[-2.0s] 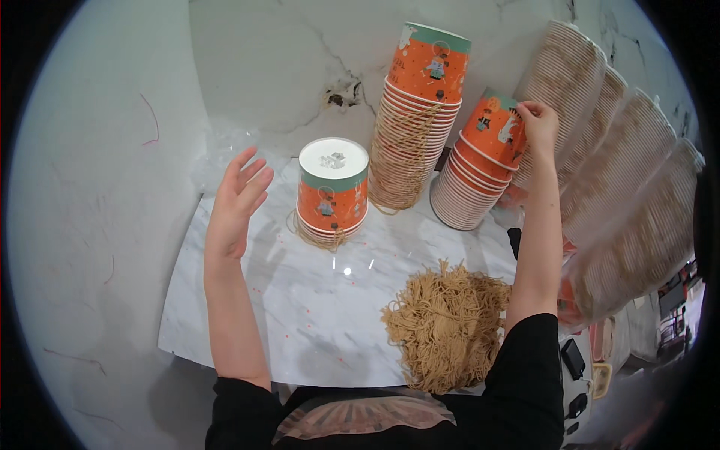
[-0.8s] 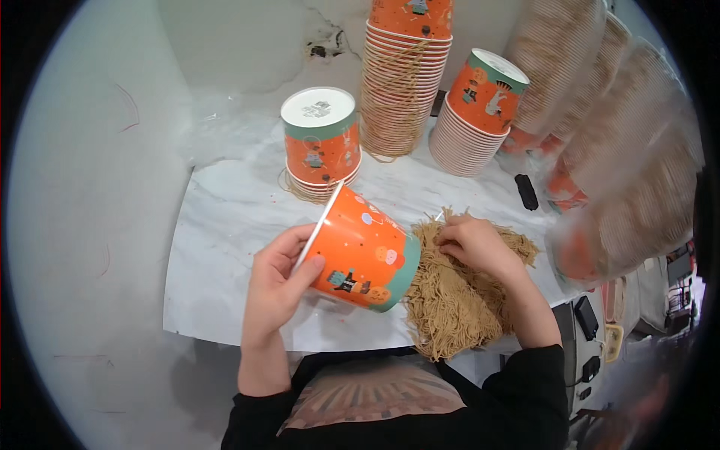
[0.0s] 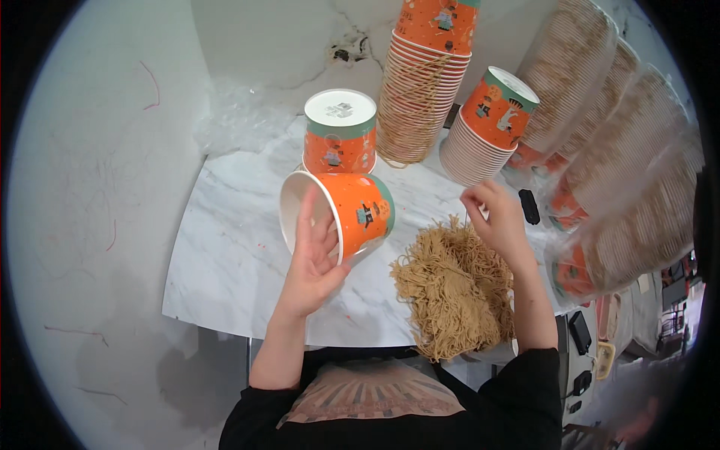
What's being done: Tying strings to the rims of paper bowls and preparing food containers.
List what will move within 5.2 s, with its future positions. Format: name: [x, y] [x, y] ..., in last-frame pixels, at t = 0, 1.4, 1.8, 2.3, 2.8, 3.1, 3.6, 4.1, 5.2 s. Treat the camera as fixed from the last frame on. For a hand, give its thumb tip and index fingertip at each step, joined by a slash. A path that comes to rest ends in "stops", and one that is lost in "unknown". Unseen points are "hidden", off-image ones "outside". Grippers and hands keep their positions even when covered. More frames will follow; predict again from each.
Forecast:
orange paper bowl: [343, 214] [330, 214] [331, 213] [329, 209] [331, 208] [330, 207] [349, 209] [345, 203] [341, 214]
piece of tan twine: [466, 216] [356, 214] [351, 221] [341, 219] [351, 219] [341, 223] [345, 224] [342, 232] [350, 237]
left hand: [356, 263]/[318, 189] [328, 226]/[335, 219] [333, 224]/[340, 223] [322, 222]/[333, 222] [321, 220]/[328, 223] [318, 220]/[332, 228] [319, 232]/[323, 204] [320, 226]/[311, 198] [330, 234]/[330, 216]
right hand: [467, 203]/[467, 201] [353, 219]/[354, 215] [356, 222]/[358, 215] [351, 224]/[353, 219] [350, 226]/[351, 219] [346, 230]/[345, 220] [354, 222]/[354, 212] [353, 231]/[351, 222] [365, 237]/[361, 228]

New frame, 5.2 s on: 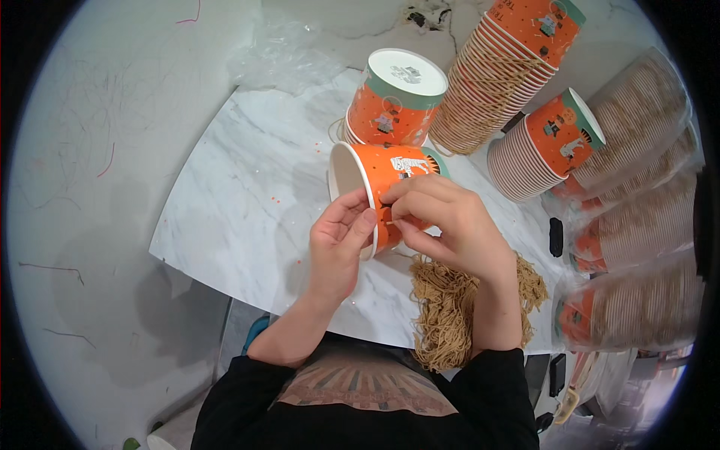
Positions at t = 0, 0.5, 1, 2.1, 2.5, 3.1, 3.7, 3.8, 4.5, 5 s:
orange paper bowl: [385, 191] [384, 197] [387, 200] [381, 206] [381, 207] [387, 213] [416, 283] [431, 278] [432, 305] [372, 312]
piece of tan twine: [391, 223] [392, 227] [395, 226] [394, 222] [389, 222] [393, 223] [458, 212] [463, 207] [450, 225] [422, 228]
left hand: [367, 211]/[371, 189] [369, 216]/[375, 197] [366, 213]/[379, 202] [372, 225]/[381, 208] [374, 225]/[384, 211] [351, 226]/[350, 223] [428, 190]/[438, 185] [446, 190]/[457, 181] [439, 230]/[442, 215] [395, 236]/[397, 240]
right hand: [408, 226]/[408, 216] [408, 227]/[413, 219] [411, 225]/[415, 218] [408, 223]/[409, 212] [404, 226]/[404, 215] [426, 228]/[423, 219] [449, 221]/[450, 209] [450, 216]/[453, 208] [466, 217]/[465, 213] [448, 238]/[454, 228]

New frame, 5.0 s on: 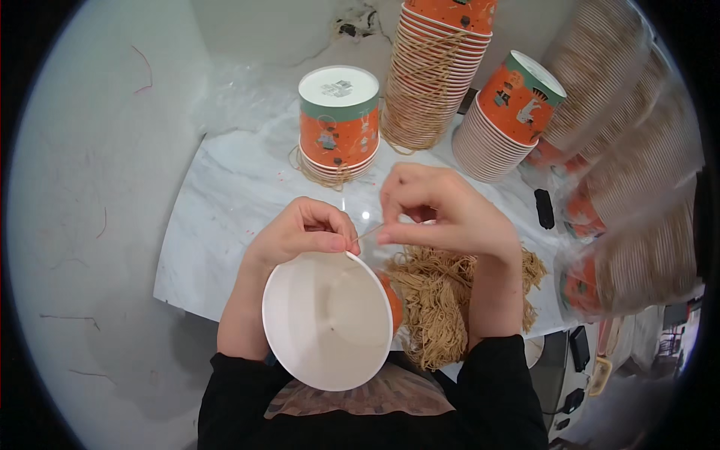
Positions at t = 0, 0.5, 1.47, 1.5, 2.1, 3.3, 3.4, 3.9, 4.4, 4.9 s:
orange paper bowl: [331, 319] [343, 318] [358, 321] [364, 319] [368, 317] [367, 313] [366, 313] [365, 309] [364, 299] [360, 301]
piece of tan twine: [367, 233] [347, 218] [363, 232] [365, 232] [366, 229] [361, 229] [361, 228] [364, 226] [356, 214] [349, 221]
left hand: [344, 246]/[349, 249] [354, 235]/[369, 234] [357, 239]/[373, 224] [358, 241]/[374, 225] [361, 221]/[365, 181] [347, 221]/[354, 216] [349, 221]/[354, 215] [357, 223]/[364, 215] [354, 206]/[356, 196] [344, 215]/[345, 209]
right hand: [391, 238]/[397, 227] [369, 221]/[348, 212] [368, 213]/[365, 208] [368, 214]/[365, 208] [385, 213]/[379, 206] [377, 213]/[372, 207] [376, 214]/[371, 208] [373, 211]/[368, 204] [370, 207]/[373, 202] [365, 207]/[367, 203]

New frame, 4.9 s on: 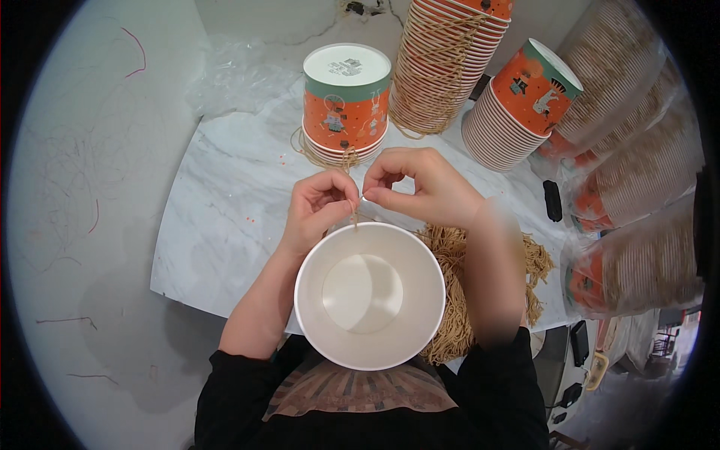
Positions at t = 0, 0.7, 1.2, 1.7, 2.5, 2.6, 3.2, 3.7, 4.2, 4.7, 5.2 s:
orange paper bowl: [368, 296] [368, 291] [368, 280] stops
piece of tan twine: [356, 210] [357, 207] [361, 192] [362, 197] [361, 196] [360, 198] [355, 195] [363, 200] [361, 196] [359, 192] [355, 191]
left hand: [351, 203]/[351, 197] [343, 184]/[348, 196] [349, 187]/[355, 191] [348, 183]/[355, 184] [351, 185]/[354, 188] [348, 183]/[352, 186] [334, 183]/[341, 184] [351, 198]/[355, 183] [344, 191]/[345, 180] [345, 185]/[346, 174] [340, 178]/[343, 166]

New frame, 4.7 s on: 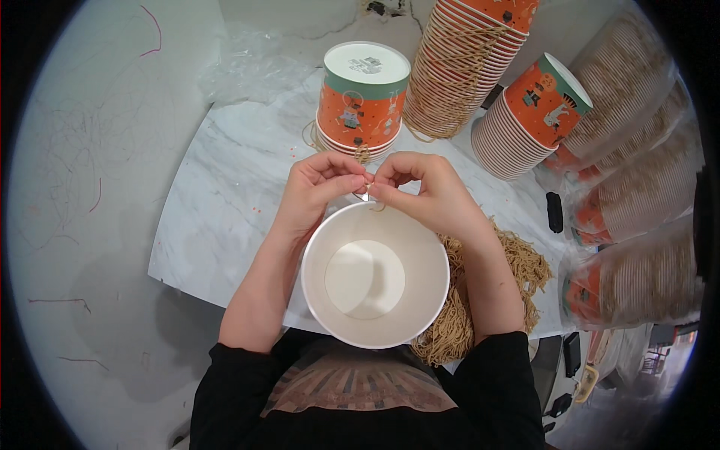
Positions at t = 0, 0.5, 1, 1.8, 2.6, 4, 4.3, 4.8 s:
piece of tan twine: [370, 189] [366, 187] [377, 193] [372, 193] [370, 180] [375, 181] [388, 174] [391, 174]
left hand: [356, 181]/[358, 170] [351, 173]/[355, 162] [363, 183]/[366, 175] [358, 191]/[363, 188] [361, 170]/[359, 158] [368, 191]/[366, 197] [369, 200]/[367, 208] [377, 201]/[374, 208]
right hand: [374, 190]/[384, 193] [377, 189]/[383, 190] [379, 181]/[385, 184] [383, 193]/[385, 187] [374, 168]/[371, 172] [387, 164]/[385, 150] [405, 147]/[406, 137] [412, 138]/[414, 131]

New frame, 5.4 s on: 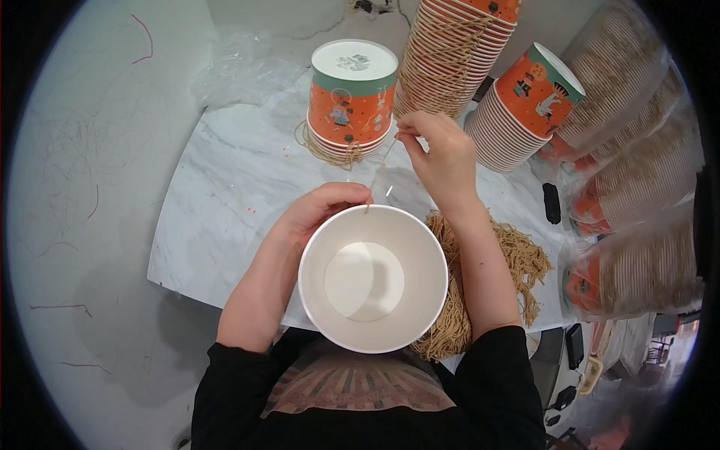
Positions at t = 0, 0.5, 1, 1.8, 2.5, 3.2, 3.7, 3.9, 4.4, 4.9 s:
orange paper bowl: [372, 278] [371, 284] [358, 214] [361, 215] [361, 215] [364, 210] [364, 204] [357, 198] [355, 197] [355, 210]
piece of tan twine: [381, 168] [381, 171] [423, 131] [481, 212] [432, 175] [398, 154] [347, 159] [341, 161] [341, 167] [328, 174]
left hand: [366, 192]/[363, 201] [364, 202]/[358, 208] [311, 158]/[324, 159] [311, 137]/[305, 128] [407, 169]/[404, 191] [347, 254]/[366, 220] [347, 256]/[322, 186] [346, 255]/[320, 188] [345, 244]/[331, 194] [310, 212]/[321, 218]
right hand: [404, 134]/[407, 124] [403, 137]/[403, 128] [493, 127]/[502, 123] [531, 134]/[515, 147] [428, 182]/[427, 175] [470, 170]/[472, 160] [371, 237]/[369, 225] [367, 238]/[367, 226] [368, 233]/[368, 221] [363, 213]/[359, 202]

